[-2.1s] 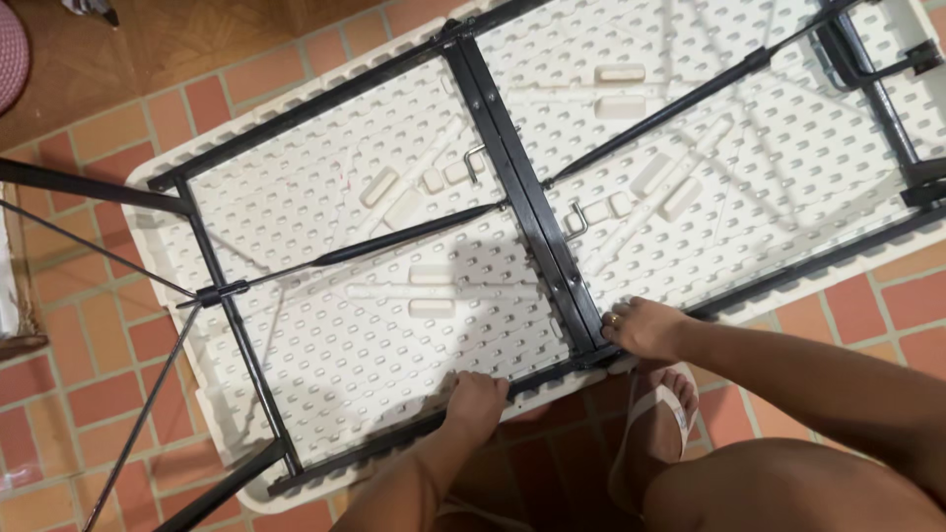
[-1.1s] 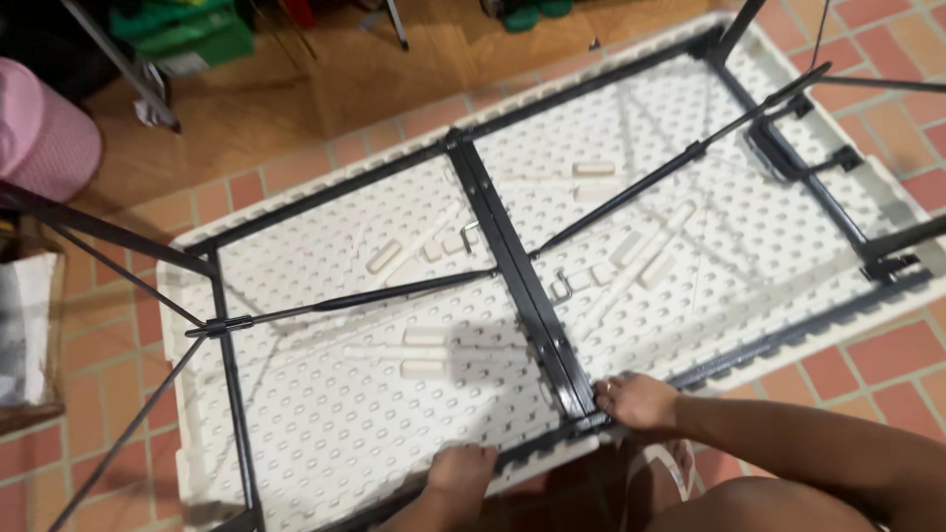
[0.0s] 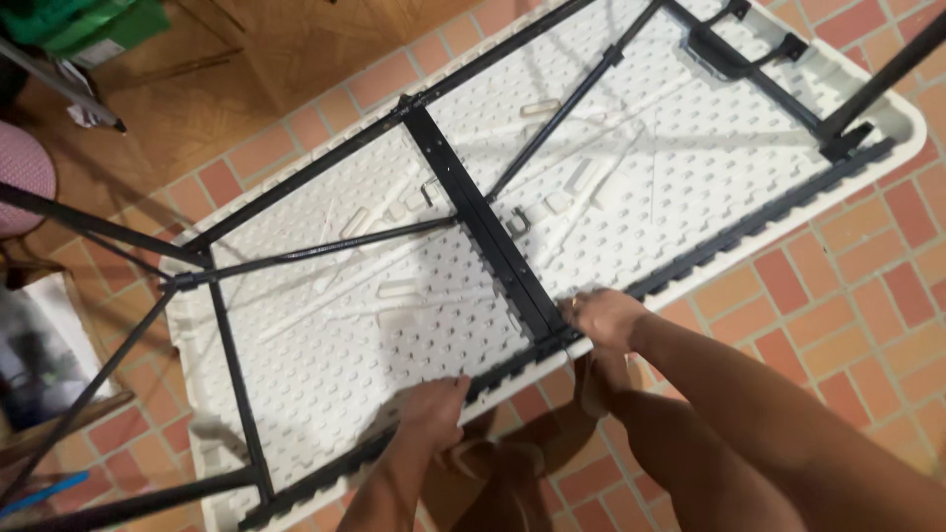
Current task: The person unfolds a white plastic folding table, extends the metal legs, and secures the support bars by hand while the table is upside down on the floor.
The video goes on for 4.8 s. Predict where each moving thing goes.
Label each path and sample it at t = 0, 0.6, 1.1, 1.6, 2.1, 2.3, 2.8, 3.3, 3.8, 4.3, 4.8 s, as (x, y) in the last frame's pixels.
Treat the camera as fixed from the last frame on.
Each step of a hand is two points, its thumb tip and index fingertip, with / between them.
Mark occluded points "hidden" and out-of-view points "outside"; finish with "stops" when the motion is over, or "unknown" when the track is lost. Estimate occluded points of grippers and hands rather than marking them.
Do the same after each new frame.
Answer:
white plastic folding table with black metal legs: (473, 214) (482, 221) (486, 237) (491, 226) (504, 261) (502, 278) (507, 298) (530, 316) (545, 338) (549, 354) (543, 353)
left hand: (452, 426)/(460, 385) (454, 432)/(458, 385) (467, 428)/(456, 386) (454, 437)/(456, 377) (447, 444)/(457, 395) (452, 469)/(454, 414) (464, 478)/(460, 422) (448, 466)/(453, 406) (444, 462)/(450, 396) (438, 466)/(452, 394) (425, 455)/(430, 400)
right hand: (593, 327)/(562, 299) (593, 350)/(567, 314) (595, 344)/(571, 310) (599, 331)/(572, 302) (591, 332)/(573, 307) (602, 349)/(577, 321) (608, 346)/(582, 326) (615, 350)/(591, 330) (618, 354)/(597, 332) (607, 361)/(578, 337) (597, 357)/(566, 329)

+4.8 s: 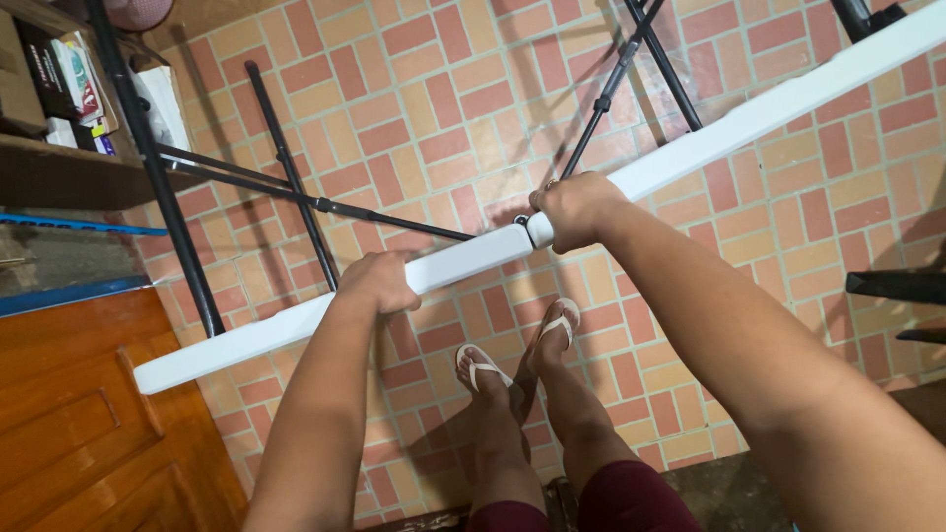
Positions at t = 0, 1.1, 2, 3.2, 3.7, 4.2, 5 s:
white plastic folding table with black metal legs: (520, 236) (521, 247) (523, 246) (618, 184) (564, 183) (585, 199) (612, 179)
left hand: (408, 305)/(416, 261) (492, 289)/(458, 258) (492, 289)/(460, 261) (618, 201)/(594, 155) (724, 127)/(677, 96) (749, 89)/(704, 84) (741, 85)/(713, 80)
right hand: (566, 247)/(545, 218) (591, 249)/(603, 186) (590, 247)/(601, 189) (665, 182)/(675, 131) (777, 129)/(779, 71) (812, 107)/(798, 47) (893, 66)/(856, 15)

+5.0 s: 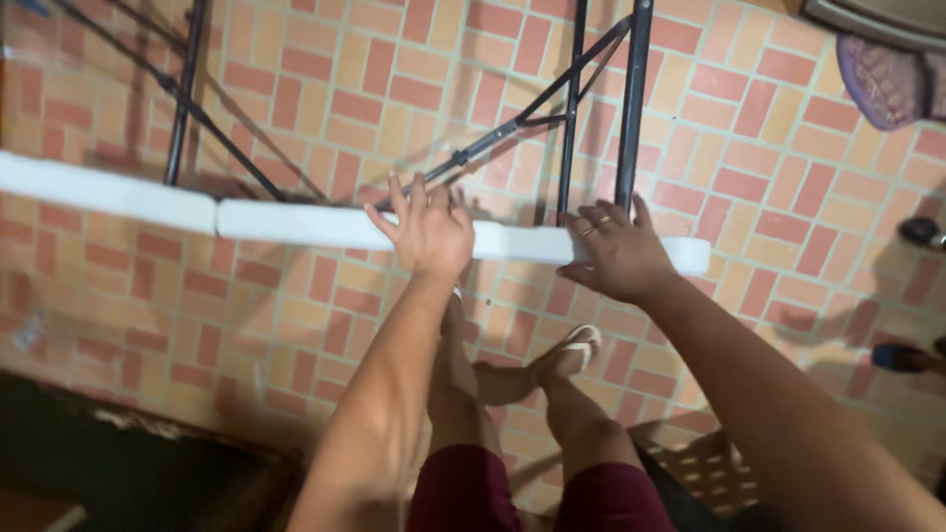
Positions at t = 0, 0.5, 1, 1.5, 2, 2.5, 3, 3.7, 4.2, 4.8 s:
white plastic folding table with black metal legs: (234, 217) (237, 181) (243, 188) (270, 190) (272, 200) (243, 197) (223, 196) (188, 196) (185, 206) (275, 215)
left hand: (454, 210)/(445, 190) (490, 191)/(479, 180) (487, 187)/(475, 183) (532, 213)/(524, 215) (521, 228)/(517, 238) (474, 228)/(474, 239) (465, 228)/(464, 238) (467, 231)/(462, 242) (335, 213)/(332, 195) (204, 196)/(213, 187)
right hand: (564, 275)/(568, 214) (701, 201)/(675, 215) (701, 255)/(682, 220) (669, 301)/(676, 262) (666, 317)/(673, 282) (644, 321)/(655, 283) (625, 324)/(639, 285) (612, 325)/(625, 283) (546, 296)/(533, 244) (370, 253)/(380, 220)

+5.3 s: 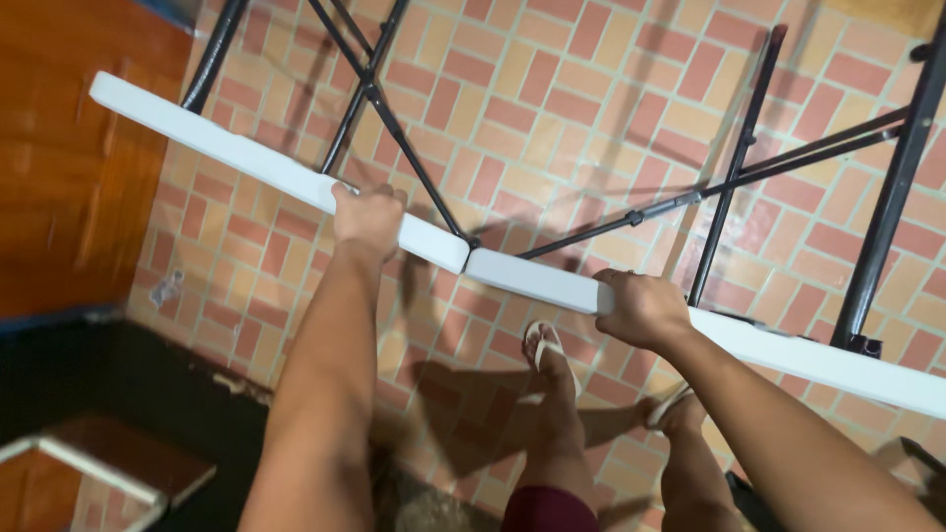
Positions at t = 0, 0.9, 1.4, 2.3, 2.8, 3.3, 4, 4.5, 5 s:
white plastic folding table with black metal legs: (471, 259) (513, 248) (566, 192) (599, 167) (620, 166) (525, 174) (462, 208) (501, 235) (518, 309)
left hand: (386, 221)/(394, 205) (576, 296)/(609, 234) (848, 351)/(827, 281) (909, 343)/(860, 280) (936, 340)/(889, 271) (904, 368)/(871, 306) (423, 202)/(432, 151) (404, 219)/(417, 209) (419, 297)/(418, 243)
right hand: (601, 322)/(596, 283) (732, 289)/(745, 263) (914, 342)/(898, 303) (833, 371)/(846, 342) (865, 377)/(902, 343) (850, 379)/(874, 341) (632, 335)/(643, 285) (614, 296)/(616, 271) (638, 398)/(680, 356)

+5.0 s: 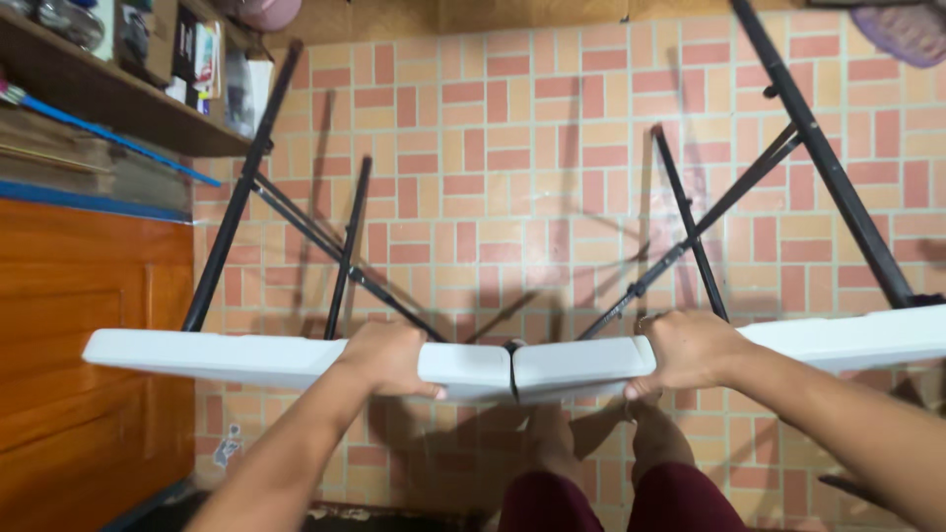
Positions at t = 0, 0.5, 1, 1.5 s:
white plastic folding table with black metal legs: (516, 377) (554, 430) (570, 357) (590, 346)
left hand: (437, 403)/(419, 362) (444, 449)/(407, 393) (472, 400)/(446, 344) (496, 356)/(465, 301)
right hand: (637, 402)/(653, 354) (724, 458)/(718, 395) (729, 412)/(738, 354) (748, 358)/(764, 299)

